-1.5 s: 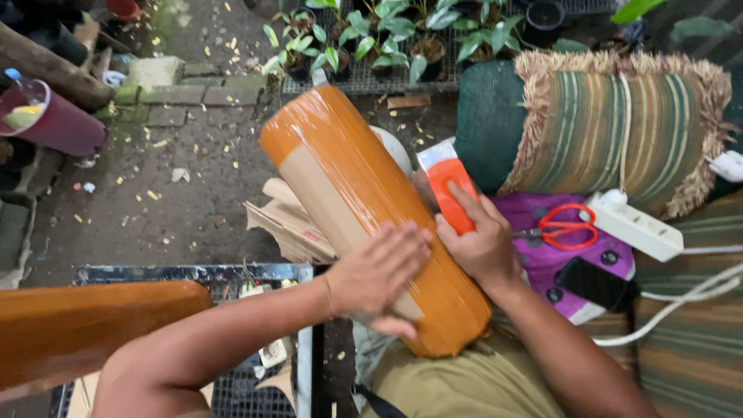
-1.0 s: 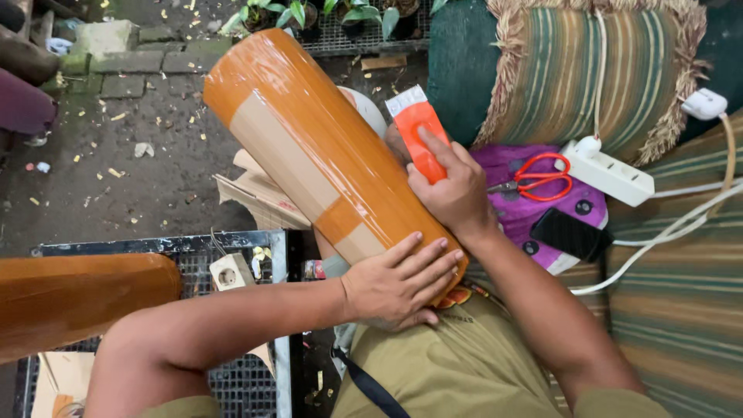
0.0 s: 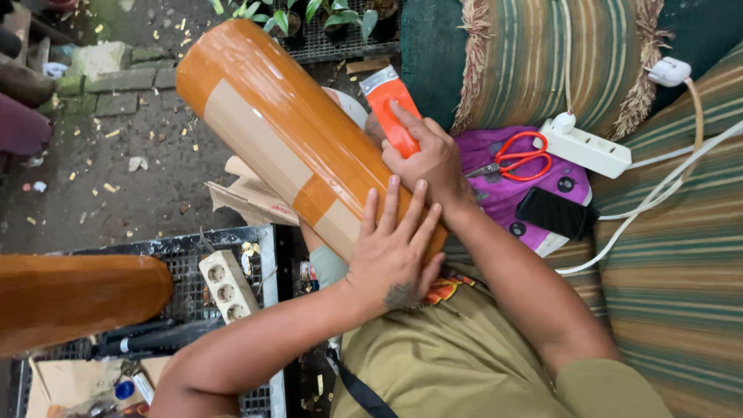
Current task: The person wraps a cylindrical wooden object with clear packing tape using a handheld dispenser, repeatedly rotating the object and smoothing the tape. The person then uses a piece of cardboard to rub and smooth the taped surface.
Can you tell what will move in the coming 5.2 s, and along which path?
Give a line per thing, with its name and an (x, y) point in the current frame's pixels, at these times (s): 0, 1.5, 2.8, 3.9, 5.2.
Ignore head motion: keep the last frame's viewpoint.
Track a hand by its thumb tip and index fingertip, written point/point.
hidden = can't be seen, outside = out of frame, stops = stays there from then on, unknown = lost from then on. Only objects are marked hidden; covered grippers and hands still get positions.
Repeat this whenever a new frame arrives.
cardboard cylinder wrapped in brown tape: (311, 149) (342, 182) (306, 186) (306, 186) (355, 178)
orange tape dispenser: (392, 113) (471, 175) (405, 124) (315, 122) (286, 155)
left hand: (439, 261)/(437, 204) (195, 71)/(205, 57) (265, 110)/(258, 68) (231, 87)/(237, 91) (227, 61)/(224, 68)
right hand: (387, 144)/(395, 100) (452, 207)/(485, 175) (414, 169)/(424, 133) (343, 166)/(319, 152) (296, 195)/(285, 131)

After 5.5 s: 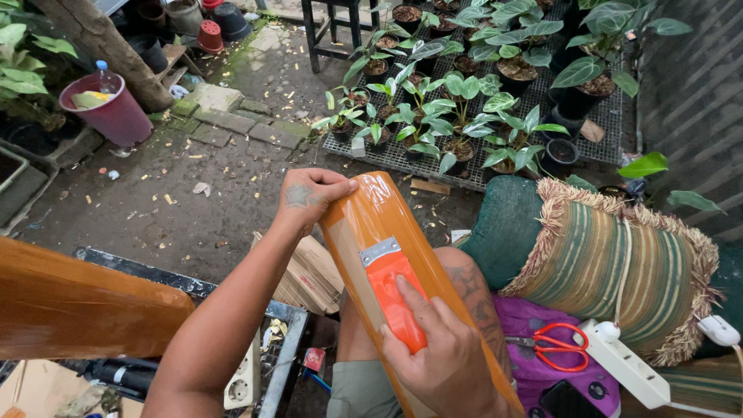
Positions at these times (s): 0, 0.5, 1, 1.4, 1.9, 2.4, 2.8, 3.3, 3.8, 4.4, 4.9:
cardboard cylinder wrapped in brown tape: (416, 308) (412, 307) (411, 307) (416, 307) (413, 299) (402, 297) (398, 299) (414, 301) (424, 308) (410, 297) (404, 284)
orange tape dispenser: (395, 295) (394, 298) (401, 293) (413, 291) outside outside outside (591, 324) (503, 279) stops
left hand: (354, 185)/(347, 186) (341, 191)/(343, 187) (378, 149)/(361, 169) (381, 158)/(365, 178) (378, 160)/(356, 172) (379, 163)/(356, 174) (374, 162)/(349, 175) (359, 147)/(372, 156) (392, 237)/(390, 179) outside/(504, 392) outside/(543, 408)
right hand: (390, 332)/(404, 277) (392, 336)/(402, 283) (395, 335)/(406, 282) (408, 335)/(415, 286) outside outside outside (574, 366)/(598, 325) (487, 307)/(508, 274) stops

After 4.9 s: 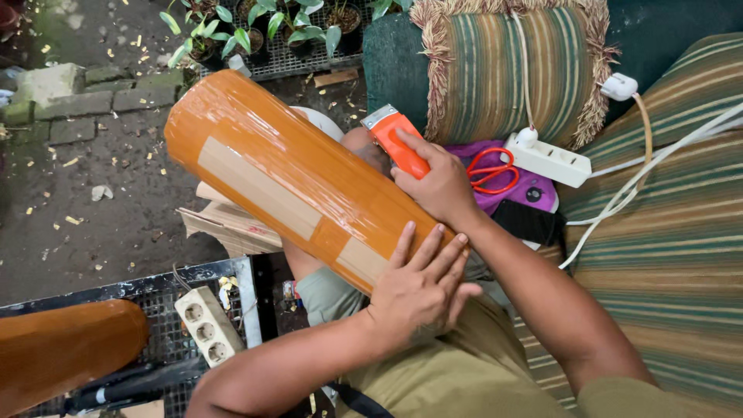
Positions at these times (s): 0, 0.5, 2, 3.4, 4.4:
cardboard cylinder wrapped in brown tape: (316, 192) (325, 195) (315, 217) (294, 210) (312, 205)
orange tape dispenser: (398, 140) (402, 140) (429, 153) (271, 208) (265, 191)
left hand: (474, 289)/(464, 246) (463, 305)/(469, 254) (150, 142)/(143, 131) (159, 105)/(163, 114) (173, 113)/(173, 113)
right hand: (395, 173)/(398, 130) (398, 175)/(404, 134) (429, 200)/(446, 164) (294, 249)/(264, 197) (278, 230)/(260, 178)

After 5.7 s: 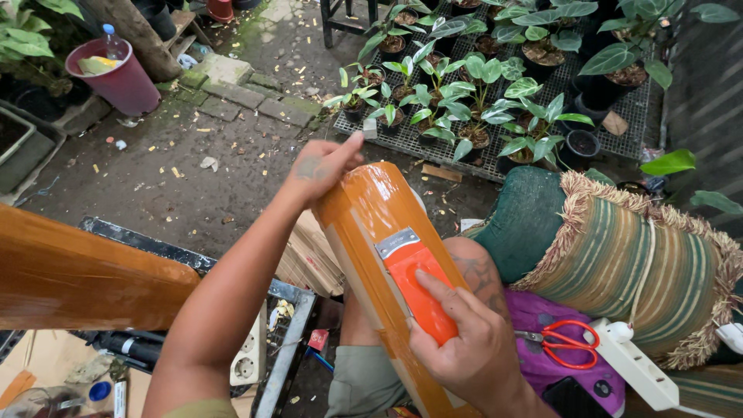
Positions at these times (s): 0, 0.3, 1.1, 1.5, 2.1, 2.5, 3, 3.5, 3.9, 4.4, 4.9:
cardboard cylinder wrapped in brown tape: (412, 296) (417, 296) (428, 301) (411, 289) (403, 288) (409, 286) (419, 289) (432, 301) (424, 291) (423, 267) (422, 276)
orange tape dispenser: (418, 284) (421, 281) outside outside outside outside (633, 362) (539, 298) (534, 292) stops
left hand: (360, 134)/(360, 160) (393, 141)/(370, 166) (390, 155)/(370, 167) (378, 160)/(374, 162) (376, 161)/(370, 162) (383, 153)/(358, 168) (349, 135)/(368, 145) (403, 253)/(399, 188) (473, 406)/(473, 312) outside outside
right hand: (415, 324)/(423, 273) (418, 320)/(425, 270) outside outside outside outside (612, 402)/(644, 363) (519, 322)/(546, 293) (515, 319)/(538, 286) (524, 316)/(547, 284) (520, 314)/(540, 281)

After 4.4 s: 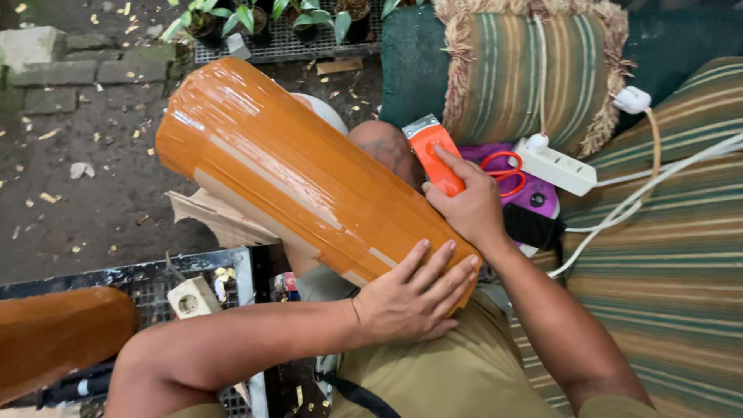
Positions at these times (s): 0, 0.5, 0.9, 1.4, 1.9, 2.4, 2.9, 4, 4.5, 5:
cardboard cylinder wrapped in brown tape: (316, 186) (318, 195) (315, 191) (317, 192) (335, 212) (316, 230) (314, 230) (261, 260) (298, 232) (307, 223)
orange tape dispenser: (437, 156) (430, 156) (429, 152) (431, 155) (480, 155) (469, 185) (464, 179) (306, 201) (307, 225) (304, 219)
left hand: (455, 323)/(469, 272) (449, 316)/(469, 283) (437, 334)/(454, 314) (444, 331)/(450, 315) (151, 152)/(138, 130) (144, 138)/(152, 147) (174, 141)/(142, 125) (175, 56)/(173, 70) (180, 99)/(178, 104) (187, 105)/(184, 104)
right hand: (428, 189)/(440, 148) (423, 188)/(431, 148) (422, 187)/(432, 147) (423, 185)/(432, 146) (467, 191)/(493, 156) (469, 204)/(486, 175) (456, 220)/(484, 192) (323, 256)/(313, 203) (321, 270)/(306, 218) (318, 261)/(307, 211)

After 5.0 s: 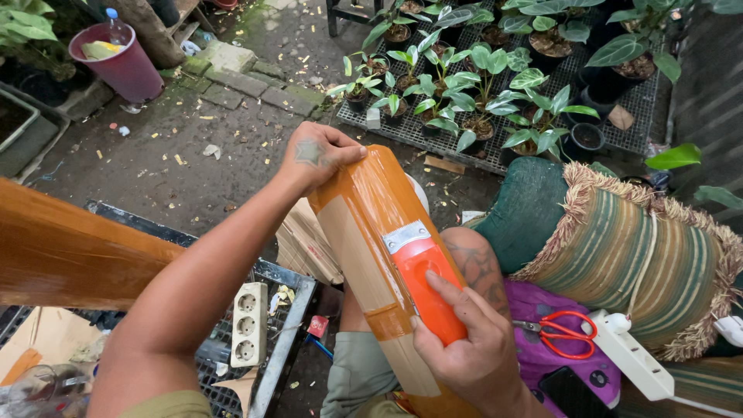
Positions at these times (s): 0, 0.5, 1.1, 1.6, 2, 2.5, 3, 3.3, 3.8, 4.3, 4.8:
orange tape dispenser: (426, 282) (426, 282) (425, 285) (433, 283) (439, 284) (527, 415) outside outside outside (540, 304) (542, 300)
left hand: (363, 153)/(358, 151) (365, 154)/(359, 151) (335, 165)/(347, 156) (411, 133)/(377, 146) (392, 132)/(368, 145) (391, 136)/(369, 149) (391, 136)/(357, 149) (392, 136)/(361, 148) (382, 122)/(364, 146) (399, 244)/(396, 175) outside/(480, 339)
right hand: (420, 324)/(434, 277) (419, 326)/(432, 275) (420, 329)/(431, 280) (427, 328)/(439, 281) (435, 328)/(442, 281) outside/(528, 414) outside outside outside (518, 323)/(545, 302) (522, 319)/(549, 298)

